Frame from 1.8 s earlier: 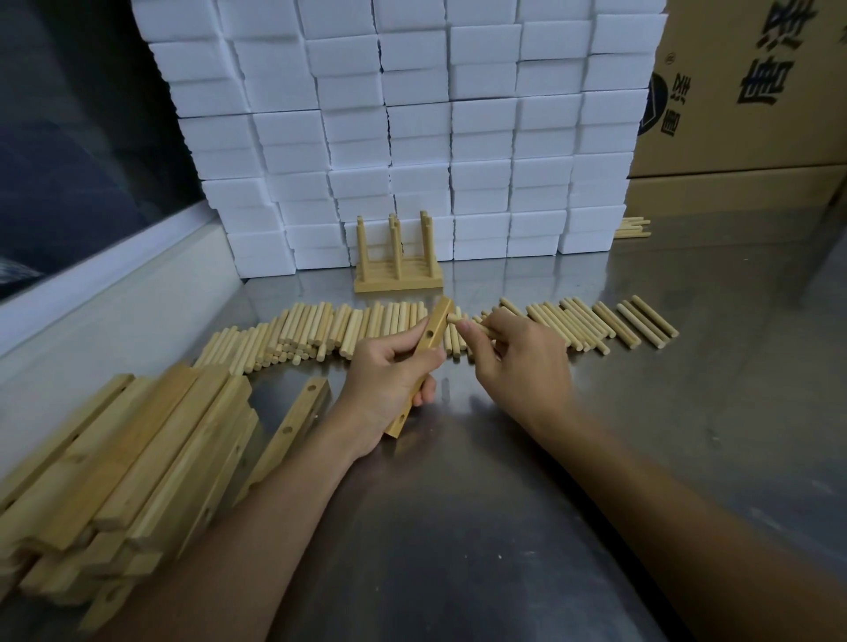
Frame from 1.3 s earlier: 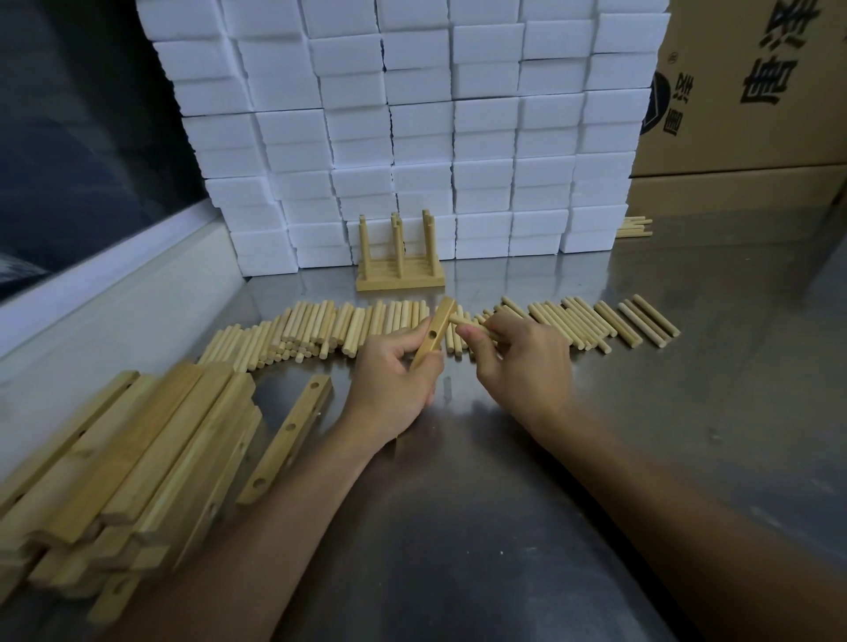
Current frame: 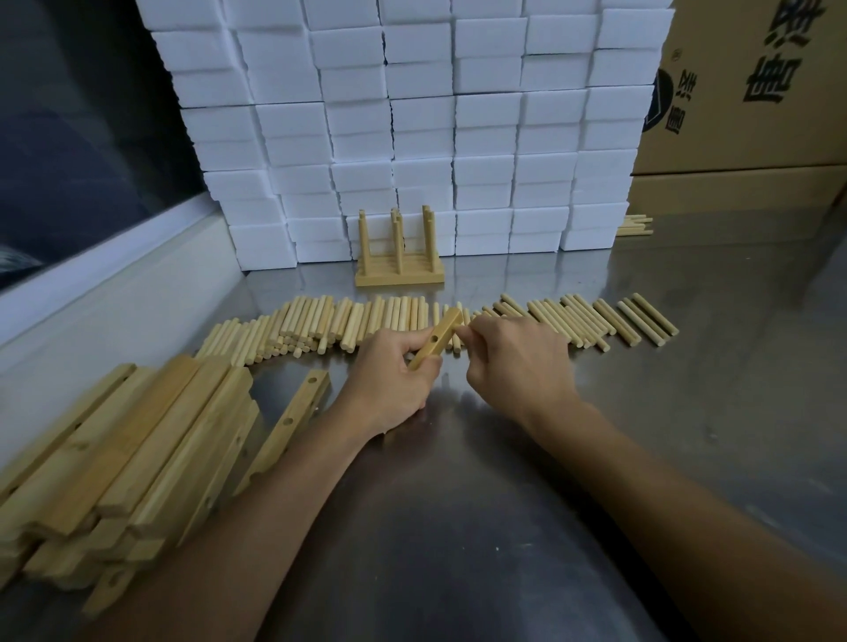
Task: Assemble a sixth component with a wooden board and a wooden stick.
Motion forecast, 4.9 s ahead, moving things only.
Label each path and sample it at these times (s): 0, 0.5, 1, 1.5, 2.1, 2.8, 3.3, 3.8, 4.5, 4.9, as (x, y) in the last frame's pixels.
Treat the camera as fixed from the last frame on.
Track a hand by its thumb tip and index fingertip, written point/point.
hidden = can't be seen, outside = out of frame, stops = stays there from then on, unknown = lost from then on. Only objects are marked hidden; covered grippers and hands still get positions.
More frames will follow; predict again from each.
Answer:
wooden board with holes: (422, 356) (425, 357) (409, 361) (391, 350) (387, 344) (391, 345) (405, 339) (408, 338) (432, 340) (434, 335)
round wooden stick: (462, 331) (465, 333) (451, 291) (395, 264) (389, 260) (399, 260) (402, 256) (409, 257) (452, 257) (471, 263)
round wooden stick: hidden hidden hidden hidden hidden (499, 330) (506, 302) (509, 315) (457, 335) (456, 329)
left hand: (434, 351)/(453, 329) (436, 351)/(455, 324) (419, 335)/(430, 334) (391, 338)/(413, 328) (387, 333)/(401, 325) (399, 337)/(410, 322) (410, 329)/(422, 325) (418, 336)/(429, 330) (447, 355)/(461, 335) (451, 357)/(462, 331)
right hand: (460, 323)/(474, 344) (465, 323)/(466, 353) (512, 254)/(492, 301) (505, 340)/(519, 345) (499, 341)/(514, 342) (473, 322)/(503, 329) (507, 304)/(506, 296) (505, 314)/(499, 299) (453, 332)/(444, 320) (464, 328)/(455, 332)

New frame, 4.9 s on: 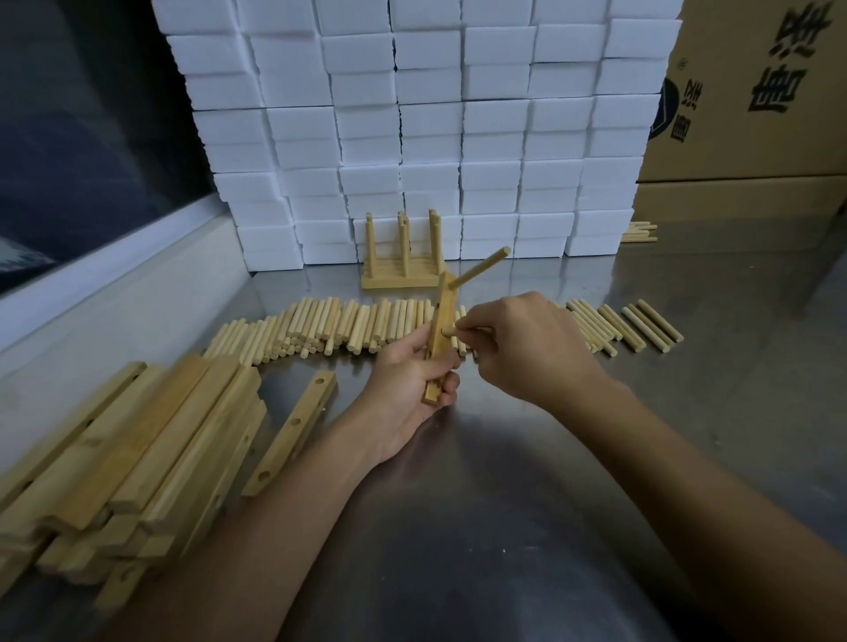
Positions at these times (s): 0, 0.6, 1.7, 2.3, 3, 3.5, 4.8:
wooden board with holes: (441, 338) (447, 339) (439, 350) (429, 360) (400, 362) (375, 356) (382, 353)
round wooden stick: (479, 267) (501, 281) (463, 262) (428, 273) (376, 285) (346, 281) (366, 276)
round wooden stick: (463, 332) (461, 335) (451, 305) (446, 306) (399, 314) (371, 311) (390, 310)
left hand: (458, 360)/(469, 335) (459, 371)/(478, 339) (448, 362)/(462, 353) (401, 309)/(459, 337) (375, 318)/(411, 340) (349, 315)/(388, 327) (362, 310)/(398, 326)
right hand: (471, 332)/(462, 335) (456, 342)/(468, 336) (444, 294)/(451, 313) (444, 296)/(439, 308) (479, 304)/(480, 306) (479, 353)/(498, 360) (487, 313)/(470, 314)

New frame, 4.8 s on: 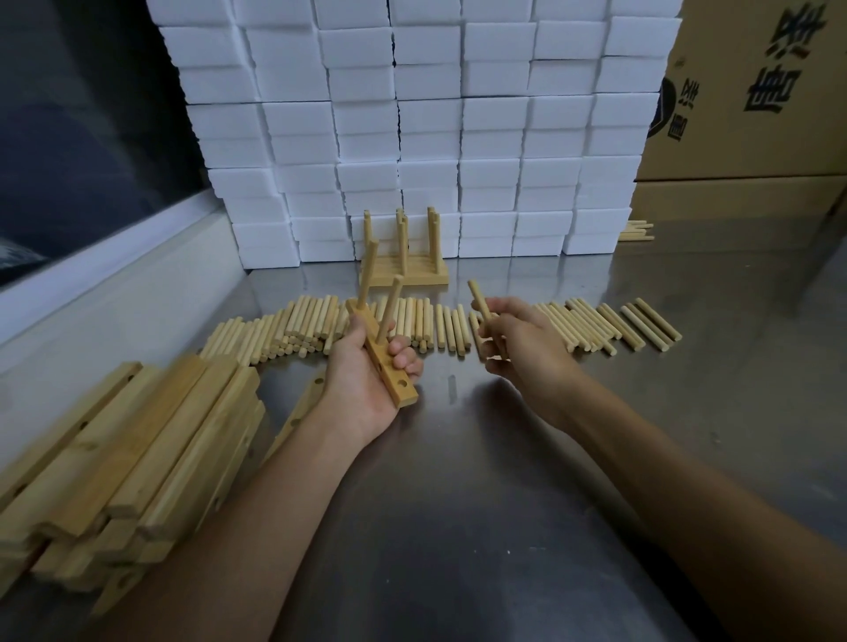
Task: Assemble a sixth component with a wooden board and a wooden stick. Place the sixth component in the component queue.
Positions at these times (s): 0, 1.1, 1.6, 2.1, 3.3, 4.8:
wooden board with holes: (383, 352) (383, 351) (382, 355) (381, 354) (391, 340) (401, 287)
round wooden stick: (367, 274) (384, 269) (379, 272) (388, 274) (366, 271) (368, 255)
round wooden stick: (390, 308) (402, 309) (397, 313) (408, 316) (407, 295) (403, 253)
round wooden stick: (487, 318) (442, 375) (412, 382) hidden (454, 320) (440, 254)
left hand: (362, 308)/(398, 325) (367, 302)/(397, 326) (364, 307)/(403, 335) (366, 302)/(409, 323) (363, 306)/(414, 322) (379, 302)/(411, 316)
right hand: (489, 312)/(471, 313) (415, 376)/(411, 370) (411, 374)/(394, 367) (420, 372)/(411, 371) (435, 370)/(437, 371) (452, 279)/(452, 285)

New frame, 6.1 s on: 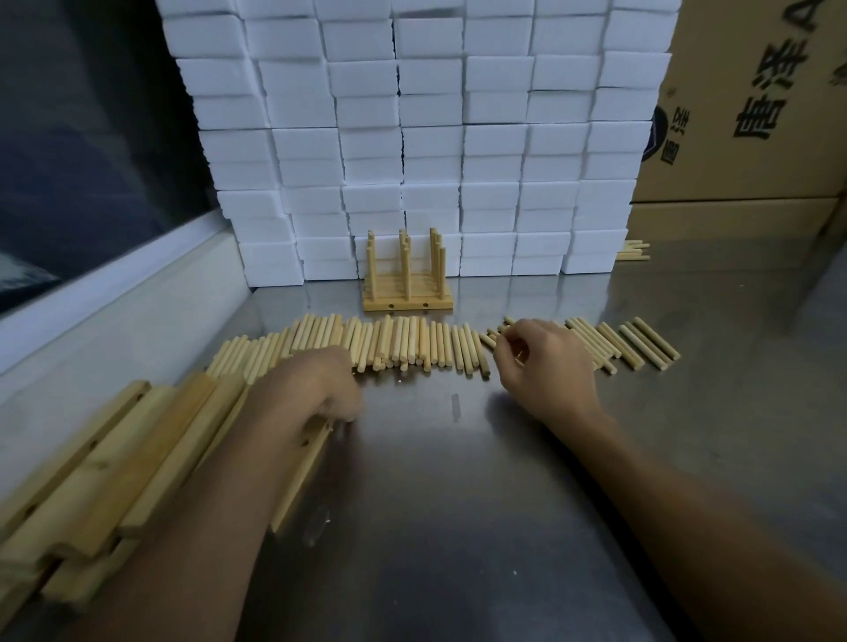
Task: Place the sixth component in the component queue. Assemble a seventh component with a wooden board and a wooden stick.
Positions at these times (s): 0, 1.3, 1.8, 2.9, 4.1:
wooden board with holes: (303, 466) (385, 372) (387, 366) (417, 386) (419, 380)
left hand: (338, 413)/(337, 392) (381, 330)/(397, 325) (378, 330)/(403, 333) (438, 359)/(449, 357) (435, 365)/(443, 326)
right hand: (500, 337)/(504, 344) (503, 341)/(502, 345) (467, 365)/(474, 348) (455, 343)/(487, 368) (468, 349)/(489, 370)

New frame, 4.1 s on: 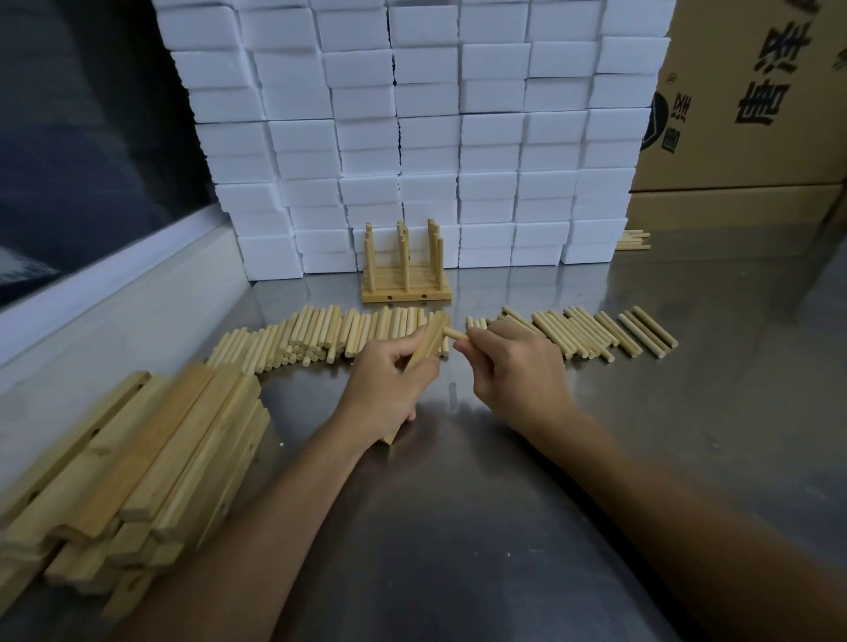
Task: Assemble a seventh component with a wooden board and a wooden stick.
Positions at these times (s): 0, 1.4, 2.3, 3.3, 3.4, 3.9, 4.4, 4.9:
wooden board with holes: (414, 368) (414, 370) (404, 371) (370, 340) (375, 343) (400, 343) (400, 343) (423, 341)
round wooden stick: (463, 336) (457, 338) (463, 324) (370, 262) (388, 264) (414, 262) (416, 265) (462, 276)
round wooden stick: hidden hidden hidden hidden hidden (494, 334) (487, 327) (448, 348)
left hand: (432, 354)/(439, 315) (432, 359)/(452, 348) (416, 348)/(427, 345) (367, 328)/(374, 322) (371, 330)/(381, 332) (392, 336)/(407, 330) (392, 337)/(411, 331) (411, 340)/(426, 327)
right hand: (464, 338)/(485, 359) (463, 344)/(468, 351) (510, 293)/(482, 321) (482, 317)/(488, 333) (477, 319)/(489, 340) (480, 324)/(486, 346) (478, 320)/(474, 318) (445, 346)/(430, 350)

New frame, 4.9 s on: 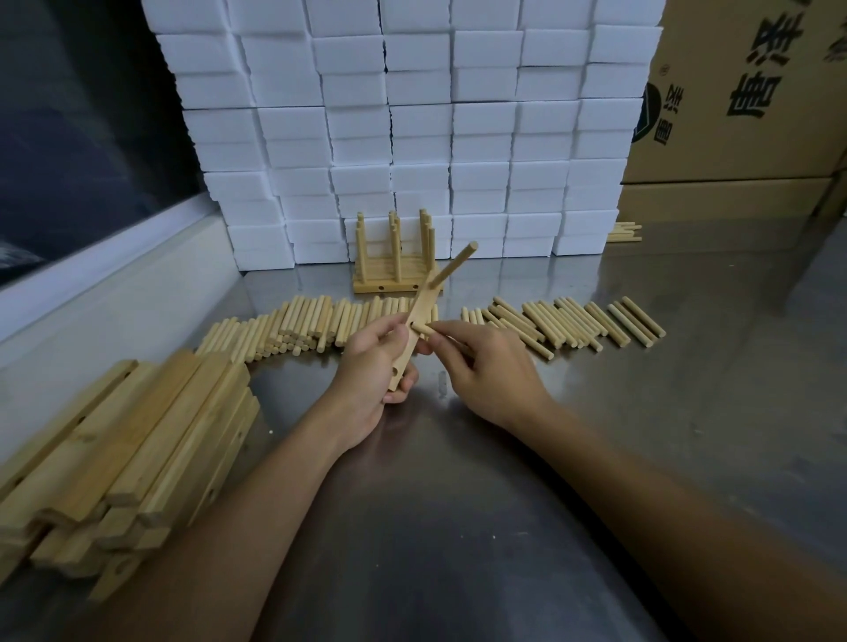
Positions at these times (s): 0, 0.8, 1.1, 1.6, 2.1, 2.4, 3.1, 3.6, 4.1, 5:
wooden board with holes: (413, 330) (414, 328) (417, 327) (424, 328) (421, 328) (431, 331) (419, 327) (383, 328) (365, 338) (369, 338)
round wooden stick: (453, 265) (476, 292) (475, 287) (486, 298) (481, 298) (493, 305) (482, 304) (413, 268) (366, 260) (373, 259)
round wooden stick: (438, 336) (433, 336) (434, 335) (441, 339) (438, 338) (442, 341) (434, 342) (412, 307) (368, 295) (376, 291)
left hand: (401, 328)/(416, 316) (412, 333)/(420, 335) (423, 337)/(418, 334) (433, 341)/(423, 337) (429, 340)/(424, 332) (436, 344)/(428, 341) (419, 326)/(424, 322) (372, 323)/(391, 327) (358, 324)/(379, 325) (362, 324)/(383, 325)
right hand: (434, 334)/(420, 339) (446, 346)/(445, 350) (449, 343)/(446, 349) (456, 341)/(463, 358) (452, 346)/(450, 349) (443, 353)/(455, 355) (443, 342)/(450, 360) (467, 320)/(459, 306) (481, 341)/(492, 338) (506, 300)/(507, 306)

